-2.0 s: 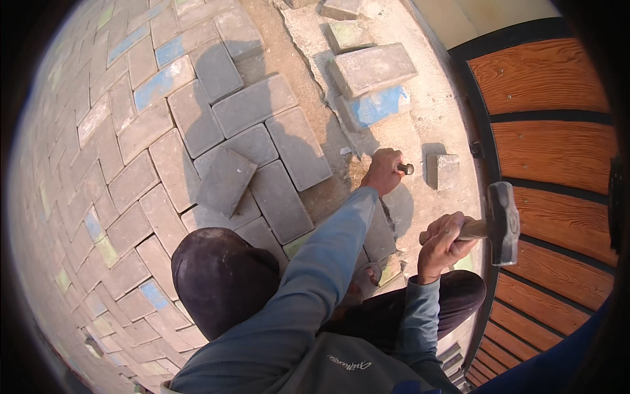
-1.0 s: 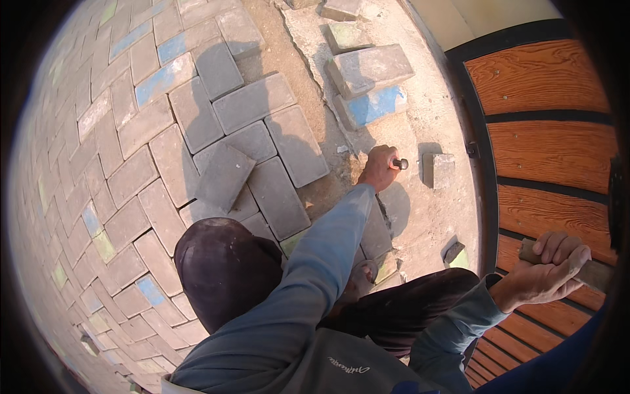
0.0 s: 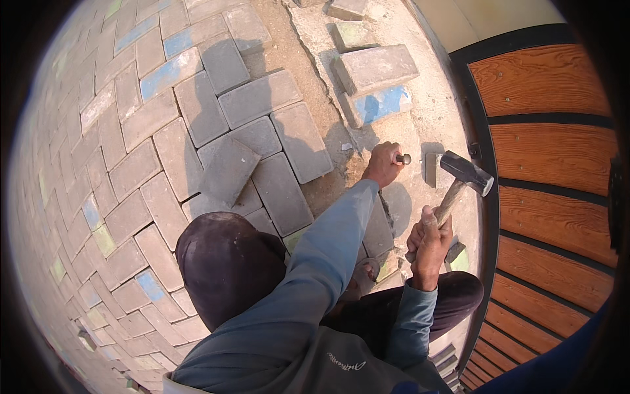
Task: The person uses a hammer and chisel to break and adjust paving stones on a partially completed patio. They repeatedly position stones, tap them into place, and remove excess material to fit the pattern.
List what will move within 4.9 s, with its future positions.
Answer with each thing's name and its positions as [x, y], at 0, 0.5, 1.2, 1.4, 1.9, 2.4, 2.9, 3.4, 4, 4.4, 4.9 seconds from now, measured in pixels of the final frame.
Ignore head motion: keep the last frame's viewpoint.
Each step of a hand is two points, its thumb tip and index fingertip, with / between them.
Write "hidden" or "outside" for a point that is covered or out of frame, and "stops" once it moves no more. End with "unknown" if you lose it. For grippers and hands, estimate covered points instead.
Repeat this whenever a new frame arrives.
small sledgehammer with wooden handle: [456, 189] [413, 188] [506, 249] [451, 236] [512, 257] [423, 177] stops
steel chisel with red grip: [400, 159] [394, 163] [387, 169] [388, 173] [389, 169] [401, 157] [336, 81] [280, 98] [306, 108] [319, 109] [311, 105]
left hand: [403, 162]/[397, 158] [396, 165]/[393, 162] [389, 172]/[390, 165] [386, 172]/[390, 166] [396, 166]/[389, 166] [405, 162]/[397, 157] [360, 83]/[345, 85] [323, 102]/[301, 109] [343, 116]/[326, 121] [358, 118]/[336, 122] [351, 115]/[330, 118]
right hand: [427, 216]/[429, 222] [391, 204]/[395, 212] [477, 238]/[469, 244] [430, 208]/[426, 214] [498, 215]/[487, 227] [411, 192]/[416, 202] [363, 162]/[366, 165] [341, 153]/[348, 157] [349, 165]/[365, 157] [355, 177]/[365, 173] [361, 174]/[367, 169]

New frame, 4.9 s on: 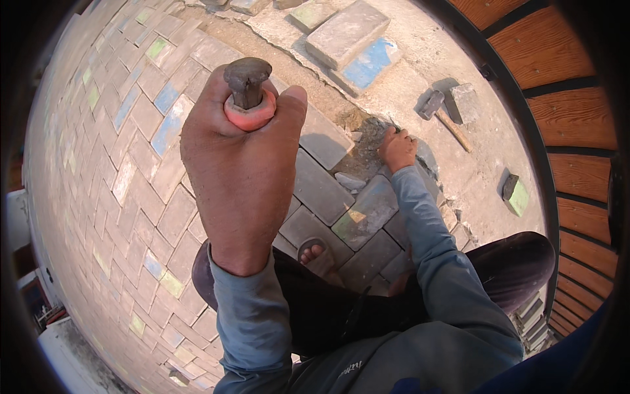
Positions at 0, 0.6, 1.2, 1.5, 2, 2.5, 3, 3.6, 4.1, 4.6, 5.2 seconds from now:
steel chisel with red grip: [250, 106] [267, 101] [295, 89] [313, 91] [293, 87] [291, 92] [459, 205] [438, 172] [222, 150] [428, 148] [404, 226]
broken concrete fragments: [350, 181] [350, 181] [350, 181] [350, 181] [350, 181] [350, 181] [346, 182] [336, 201] [359, 173] [488, 142] [490, 266]
left hand: [292, 94]/[272, 108] [307, 95]/[288, 97] [331, 85]/[312, 95] [346, 86]/[324, 91] [332, 85]/[313, 92] [334, 90]/[311, 95] [448, 212]/[449, 187] [430, 181]/[422, 152] [274, 95]/[256, 106] [353, 131]/[343, 137] [391, 223]/[386, 215]
right hand: [387, 139]/[392, 132] [376, 144]/[381, 132] [364, 149]/[348, 131] [357, 149]/[346, 129] [377, 151]/[377, 135] [365, 164]/[367, 137] [360, 189]/[351, 173] [356, 182]/[355, 172] [363, 177]/[361, 165] [462, 152]/[464, 140] [467, 267]/[468, 263]

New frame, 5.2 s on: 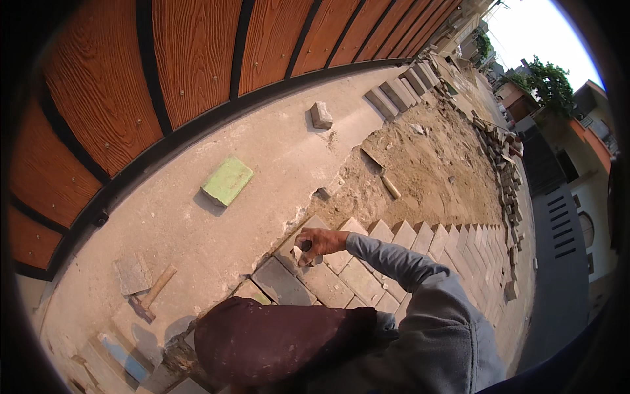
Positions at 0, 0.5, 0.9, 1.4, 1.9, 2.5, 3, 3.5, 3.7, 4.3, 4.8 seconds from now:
small sledgehammer with wooden handle: [150, 297] [150, 297] [150, 297] [150, 297] [150, 297] [150, 297] [150, 297] [150, 297] [150, 297] [147, 302] [144, 325]
steel chisel with red grip: outside [260, 386] [277, 361] stops
gray rectangular paving stone: [101, 366] [101, 366] [101, 366] [101, 366] [101, 366] [109, 364] [154, 371] [188, 363] [190, 363] stops
left hand: [249, 361]/[244, 356] [274, 348]/[264, 348] [265, 363]/[263, 364] outside outside [115, 358]/[99, 365] [173, 367]/[147, 382] [209, 356]/[178, 369] [212, 357]/[181, 369] [203, 365]/[192, 375] [200, 368]/[191, 378]
right hand: [305, 264]/[303, 252] [323, 166]/[319, 160] [210, 361]/[204, 364] [183, 361]/[177, 365] [169, 311]/[156, 311] [174, 287]/[154, 295] [173, 287]/[152, 294] [173, 288]/[152, 295] [172, 287]/[152, 295] [171, 289]/[151, 291] [163, 319]/[171, 312]

